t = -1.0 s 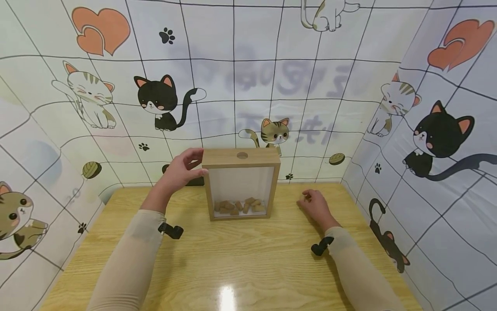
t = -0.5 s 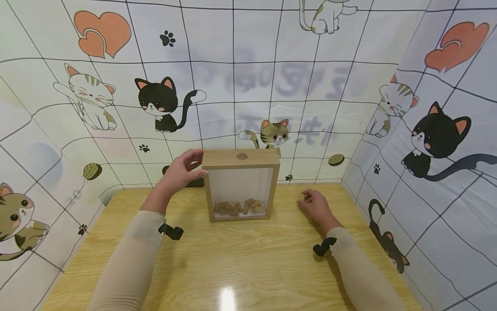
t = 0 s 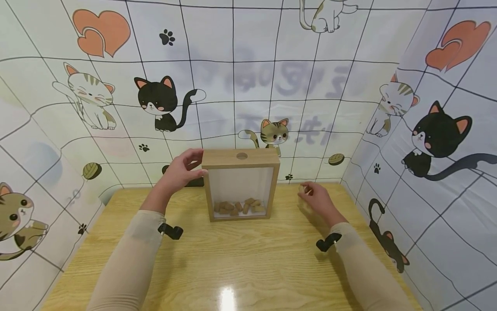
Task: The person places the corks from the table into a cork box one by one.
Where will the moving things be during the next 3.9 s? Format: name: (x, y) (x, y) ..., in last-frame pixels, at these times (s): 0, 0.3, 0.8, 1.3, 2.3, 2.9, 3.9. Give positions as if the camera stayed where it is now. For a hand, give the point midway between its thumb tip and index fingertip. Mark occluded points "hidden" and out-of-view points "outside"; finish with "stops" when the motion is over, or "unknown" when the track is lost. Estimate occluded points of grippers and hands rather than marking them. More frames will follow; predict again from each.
small tan cork: (301, 189) (300, 182) (299, 172) (296, 163) (283, 151) (259, 149) (243, 155)
right hand: (303, 189) (302, 181) (299, 172) (297, 162) (285, 151) (264, 150) (247, 153)

